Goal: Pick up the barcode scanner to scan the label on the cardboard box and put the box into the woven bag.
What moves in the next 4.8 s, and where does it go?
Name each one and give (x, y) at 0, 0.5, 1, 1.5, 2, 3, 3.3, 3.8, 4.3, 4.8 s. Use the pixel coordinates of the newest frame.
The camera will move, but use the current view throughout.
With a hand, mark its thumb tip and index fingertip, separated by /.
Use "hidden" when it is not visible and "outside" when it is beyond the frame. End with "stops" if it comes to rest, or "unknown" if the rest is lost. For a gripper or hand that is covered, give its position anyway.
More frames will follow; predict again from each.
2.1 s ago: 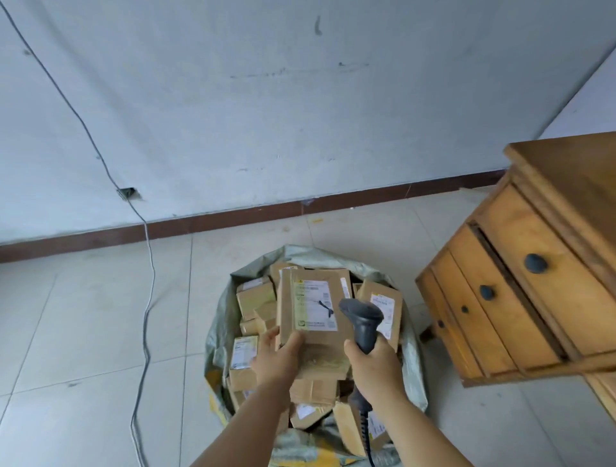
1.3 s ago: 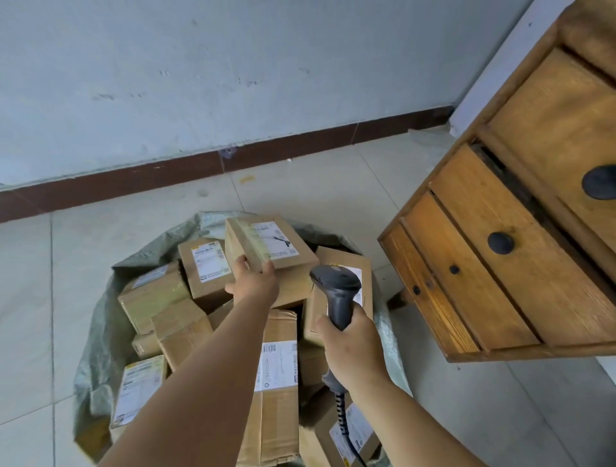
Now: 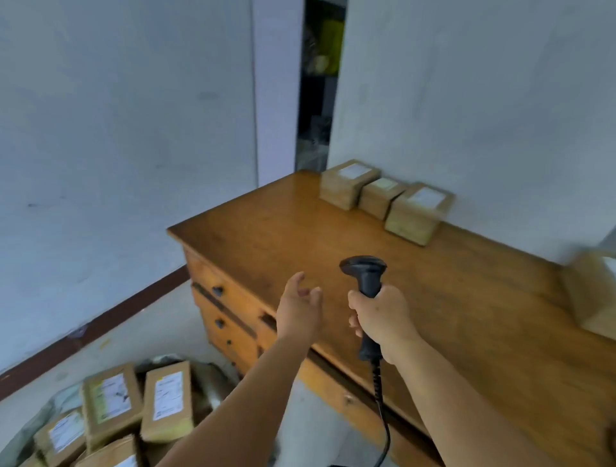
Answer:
black barcode scanner: (369, 287) outside outside outside outside outside outside outside (599, 295) (322, 357)
cardboard box with white label: (593, 292) (593, 292) (593, 292) (593, 292) (593, 292) outside outside (604, 280) (502, 277) (244, 363)
left hand: (322, 280)/(307, 265) (574, 282)/(545, 256) outside outside outside outside/(607, 290) outside/(609, 289) (581, 269)/(559, 268) (495, 274)/(463, 272) (205, 394)/(203, 397)
right hand: (360, 295)/(364, 303) outside outside outside outside outside outside outside (572, 293)/(577, 301) (293, 381)/(308, 394)

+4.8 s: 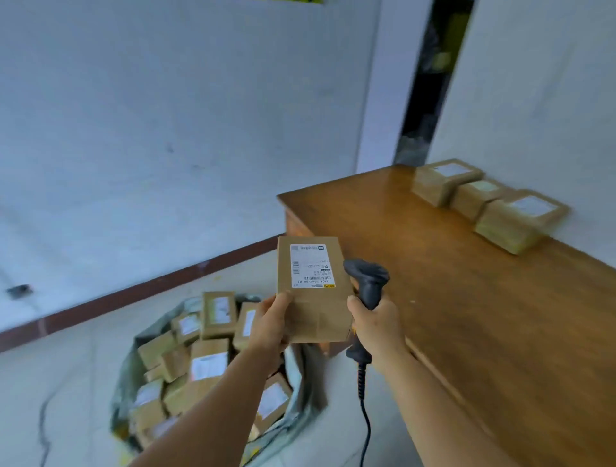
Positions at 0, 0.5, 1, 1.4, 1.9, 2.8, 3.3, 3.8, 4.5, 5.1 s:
black barcode scanner: (369, 293) (214, 306) (231, 332) (219, 322) (210, 320) (213, 324) (211, 320) (225, 271) (431, 201) (577, 174)
cardboard box with white label: (313, 286) (177, 315) (196, 342) (157, 329) (170, 307) (186, 316) (180, 312) stops
left hand: (285, 293)/(282, 299) (154, 324)/(159, 332) (186, 343)/(174, 344) (170, 329)/(153, 327) (179, 307)/(167, 307) (175, 331)/(171, 327) (180, 323)/(174, 318) (200, 277)/(198, 275) (379, 203)/(371, 197) (497, 201)/(489, 187)
right hand: (344, 304)/(353, 313) (203, 316)/(207, 320) (220, 339)/(222, 341) (207, 330)/(210, 330) (201, 327)/(204, 329) (205, 331)/(206, 332) (202, 324)/(204, 326) (219, 276)/(221, 279) (416, 205)/(416, 213) (553, 183)/(554, 185)

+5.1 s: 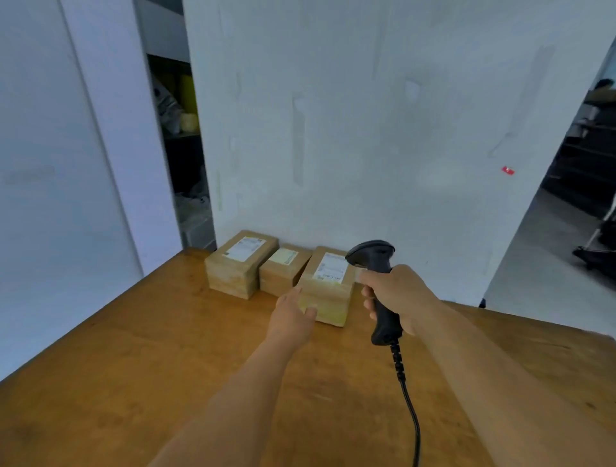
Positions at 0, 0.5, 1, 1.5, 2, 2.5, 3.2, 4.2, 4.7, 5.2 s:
black barcode scanner: (378, 270) (353, 251) (352, 254) (364, 265) (367, 294) (368, 395) hidden outside outside (177, 433)
cardboard box with yellow tape: (327, 283) (327, 283) (327, 283) (335, 282) (331, 292) (296, 416) hidden outside outside outside
left hand: (313, 302)/(297, 281) (313, 282)/(305, 281) (314, 289)/(305, 290) (315, 288)/(305, 291) (310, 294)/(307, 297) (259, 441)/(248, 438) unknown
right hand: (362, 285)/(365, 288) (341, 259)/(343, 265) (339, 260)/(341, 265) (353, 273)/(356, 278) (355, 298)/(358, 307) (341, 409)/(346, 424) unknown

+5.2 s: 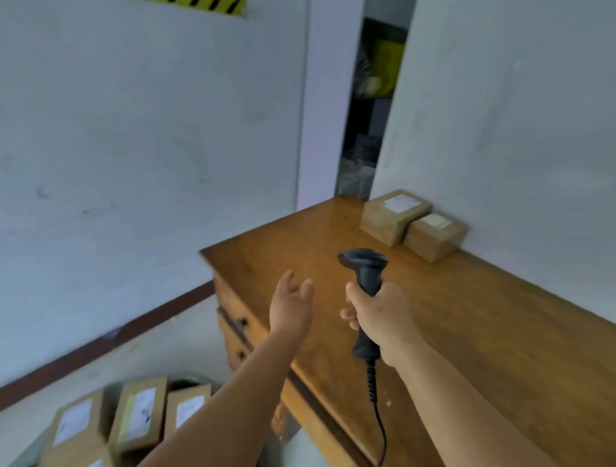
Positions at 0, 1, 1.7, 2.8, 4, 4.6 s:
black barcode scanner: (368, 281) (484, 212) (550, 238) (577, 254) (287, 357) (184, 440)
small cardboard box: (435, 236) (436, 228) (500, 280) (514, 296) (228, 391) outside
left hand: (306, 275)/(289, 264) (441, 226)/(426, 217) (482, 280)/(489, 261) (491, 293)/(498, 255) (244, 410)/(189, 401) outside
right hand: (349, 285)/(350, 298) (468, 211)/(468, 219) (531, 239)/(530, 246) (550, 258)/(547, 269) (265, 372)/(267, 388) (165, 461)/outside

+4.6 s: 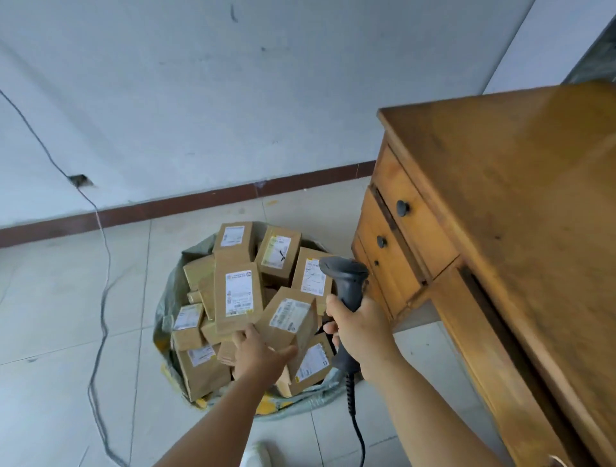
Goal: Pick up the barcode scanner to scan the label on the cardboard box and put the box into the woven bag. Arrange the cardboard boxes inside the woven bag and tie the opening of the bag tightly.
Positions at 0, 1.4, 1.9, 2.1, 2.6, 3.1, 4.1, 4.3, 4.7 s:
black barcode scanner: (348, 291) (493, 249) outside outside outside outside outside outside outside
small cardboard box: (287, 324) (322, 348) stops
left hand: (297, 345)/(258, 327) (401, 263)/(375, 231) outside outside outside outside outside outside outside
right hand: (329, 300)/(331, 312) (459, 254)/(451, 271) outside outside outside outside outside outside outside

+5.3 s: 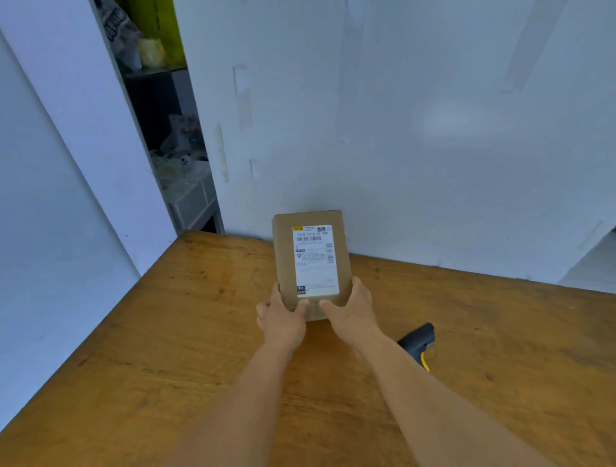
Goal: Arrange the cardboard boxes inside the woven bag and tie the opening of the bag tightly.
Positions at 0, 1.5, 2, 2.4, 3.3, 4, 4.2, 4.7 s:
cardboard box with white and yellow label: (312, 264) hidden hidden outside outside outside stops

